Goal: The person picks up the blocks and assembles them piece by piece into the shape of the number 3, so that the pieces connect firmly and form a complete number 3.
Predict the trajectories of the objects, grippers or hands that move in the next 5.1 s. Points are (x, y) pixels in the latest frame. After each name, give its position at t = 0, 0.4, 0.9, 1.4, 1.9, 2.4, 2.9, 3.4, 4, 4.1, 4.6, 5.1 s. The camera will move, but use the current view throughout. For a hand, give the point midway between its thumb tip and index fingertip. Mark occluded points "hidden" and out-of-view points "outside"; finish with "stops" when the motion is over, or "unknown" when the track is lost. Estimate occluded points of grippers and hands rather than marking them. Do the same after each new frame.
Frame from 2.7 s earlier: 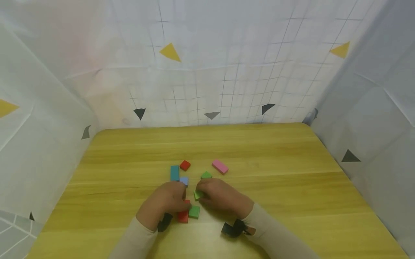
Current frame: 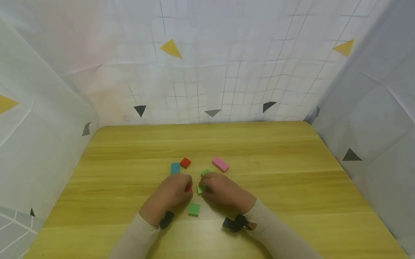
long red block: (186, 191) (190, 189) (190, 187) (191, 188) (193, 186) stops
left hand: (192, 191) (197, 188) (196, 189) (196, 189) (199, 187) stops
right hand: (207, 191) (209, 190) (209, 188) (210, 188) (209, 187) (209, 186) (210, 186) (209, 186) (208, 186) (208, 185) (211, 173) (213, 175)

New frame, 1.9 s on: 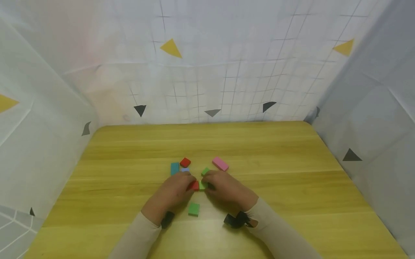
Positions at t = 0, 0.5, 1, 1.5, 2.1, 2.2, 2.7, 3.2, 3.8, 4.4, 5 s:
right hand: (209, 187) (209, 186) (209, 185) (208, 185) (208, 185) (208, 185) (211, 173) (213, 175) (215, 176) stops

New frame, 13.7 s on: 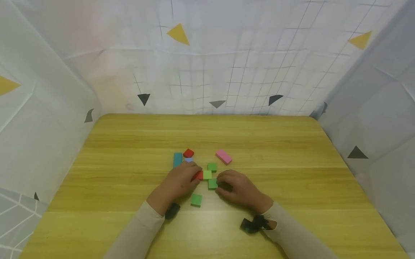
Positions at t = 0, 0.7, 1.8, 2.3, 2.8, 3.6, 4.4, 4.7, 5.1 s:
green square block: (196, 200) (196, 200) (196, 200) (197, 199) (198, 199) (204, 199) (212, 197) stops
right hand: (221, 188) (217, 188) (205, 205) (206, 206) (207, 205) (212, 204) (220, 202) stops

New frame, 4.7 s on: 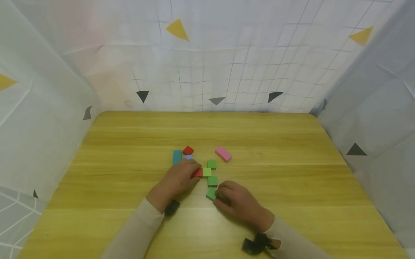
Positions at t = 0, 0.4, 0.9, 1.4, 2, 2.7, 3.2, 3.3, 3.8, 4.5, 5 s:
long teal block: (177, 157) (177, 157) (177, 157) (177, 157) (177, 157) (177, 158) (177, 158) (177, 157) (167, 155) (161, 162) (157, 168)
left hand: (204, 173) (204, 172) (204, 172) (204, 172) (206, 169) (192, 158) (186, 157) (184, 156) (169, 157) (163, 164) (159, 169)

